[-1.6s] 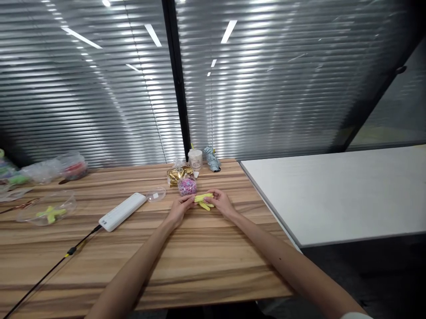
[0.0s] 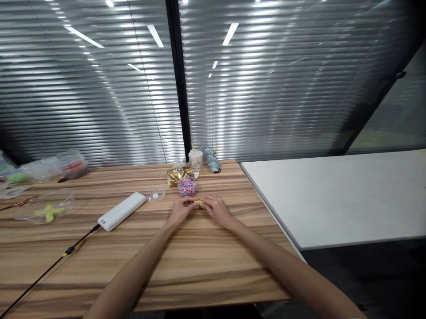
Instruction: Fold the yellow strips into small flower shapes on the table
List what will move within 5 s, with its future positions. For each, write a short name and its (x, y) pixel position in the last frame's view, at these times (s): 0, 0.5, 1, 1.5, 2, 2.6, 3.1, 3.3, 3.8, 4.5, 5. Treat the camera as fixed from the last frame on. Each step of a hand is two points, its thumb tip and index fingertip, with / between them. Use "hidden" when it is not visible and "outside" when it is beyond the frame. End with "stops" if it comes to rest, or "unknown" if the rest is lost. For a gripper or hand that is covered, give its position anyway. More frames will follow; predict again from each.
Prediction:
left hand: (200, 205)/(199, 201) (200, 203)/(199, 198) (199, 203)/(198, 201) (199, 202)/(199, 201) (200, 201)/(199, 197) (198, 201)/(192, 202) (198, 202)/(195, 200) (199, 202)/(198, 199) (199, 203)/(199, 203) (195, 198)/(192, 198) (190, 195)/(186, 191)
right hand: (202, 204)/(196, 200) (204, 203)/(198, 200) (201, 205)/(198, 201) (201, 206)/(200, 205) (204, 204)/(202, 204) (206, 202)/(203, 201) (203, 203)/(202, 204) (202, 203)/(202, 204) (201, 207)/(198, 204) (199, 210)/(198, 208) (201, 205)/(202, 207)

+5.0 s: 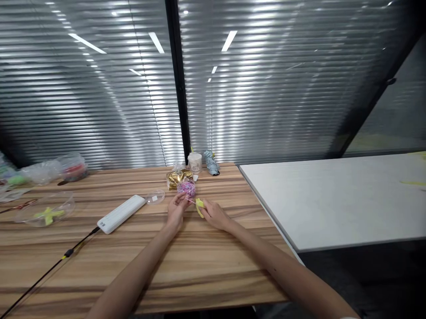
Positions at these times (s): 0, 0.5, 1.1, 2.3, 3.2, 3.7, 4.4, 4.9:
left hand: (189, 197)/(186, 193) (195, 201)/(194, 202) (193, 201)/(197, 195) (199, 206)/(196, 198) (201, 211)/(199, 204) (201, 216)/(200, 214) (200, 213)/(198, 219) (203, 210)/(203, 213)
right hand: (201, 208)/(201, 210) (201, 204)/(201, 207) (203, 199)/(203, 202) (200, 204)/(196, 205) (199, 213)/(196, 211) (199, 214)/(196, 209) (200, 212)/(197, 208) (206, 197)/(203, 200)

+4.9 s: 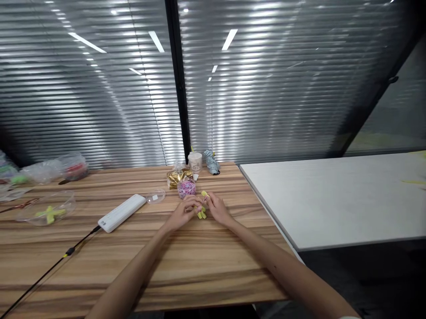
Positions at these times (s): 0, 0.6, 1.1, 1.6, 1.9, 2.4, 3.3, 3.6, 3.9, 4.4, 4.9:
folded yellow strip piece: (203, 197) (196, 203) (195, 204) (196, 203) (197, 201) (196, 202) (196, 201) (197, 202) (197, 201) (195, 202) (197, 199)
left hand: (203, 208)/(203, 212) (194, 205)/(191, 210) (192, 206)/(194, 211) (191, 203)/(194, 208) (190, 200)/(195, 208) (187, 197)/(195, 206) (188, 196)/(199, 202) (194, 201)/(198, 207) (194, 200)/(196, 210) (196, 207)/(199, 199) (197, 208)/(203, 201)
right hand: (206, 196)/(203, 199) (201, 208)/(198, 207) (197, 212)/(195, 212) (201, 210)/(200, 211) (202, 207)/(201, 209) (203, 202)/(203, 205) (204, 206)/(200, 208) (201, 208)/(195, 207) (199, 211)/(194, 210) (203, 205)/(199, 206) (204, 202)/(201, 201)

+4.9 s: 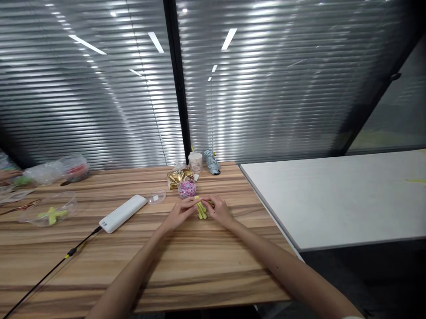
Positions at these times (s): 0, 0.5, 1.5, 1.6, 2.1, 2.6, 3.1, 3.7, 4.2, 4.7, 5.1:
left hand: (198, 208)/(203, 201) (199, 208)/(204, 200) (196, 203)/(195, 199) (195, 201)/(194, 199) (193, 200)/(194, 196) (192, 199)/(192, 201) (191, 199)/(193, 199) (194, 202)/(193, 197) (194, 202)/(193, 195) (195, 204)/(194, 199) (194, 202)/(194, 200)

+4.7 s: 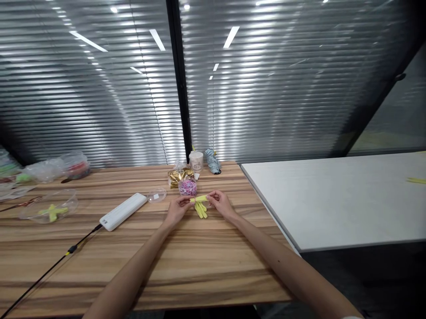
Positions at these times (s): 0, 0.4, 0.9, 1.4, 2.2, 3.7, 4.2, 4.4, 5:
folded yellow strip piece: (200, 199) (201, 198) (189, 192) (143, 182) (111, 192) hidden hidden (60, 207) (60, 207)
left hand: (196, 203)/(194, 198) (195, 201)/(194, 199) (179, 190)/(180, 192) (136, 186)/(136, 188) (121, 193)/(117, 196) unknown
right hand: (207, 196)/(208, 198) (208, 195)/(208, 197) (210, 194)/(208, 194) (209, 195)/(208, 196) (208, 197)/(207, 198) (205, 197)/(205, 200) (205, 198)/(204, 200) (205, 198)/(204, 200) (196, 215)/(196, 204)

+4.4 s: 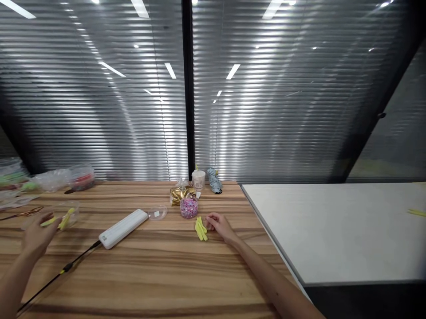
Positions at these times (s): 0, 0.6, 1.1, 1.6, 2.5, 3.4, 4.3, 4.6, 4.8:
right hand: (207, 218)/(206, 221) (197, 236)/(198, 224) (202, 229)/(195, 227) (204, 227)/(199, 225) (208, 223)/(202, 217) (206, 223)/(200, 217) (204, 224)/(199, 220) stops

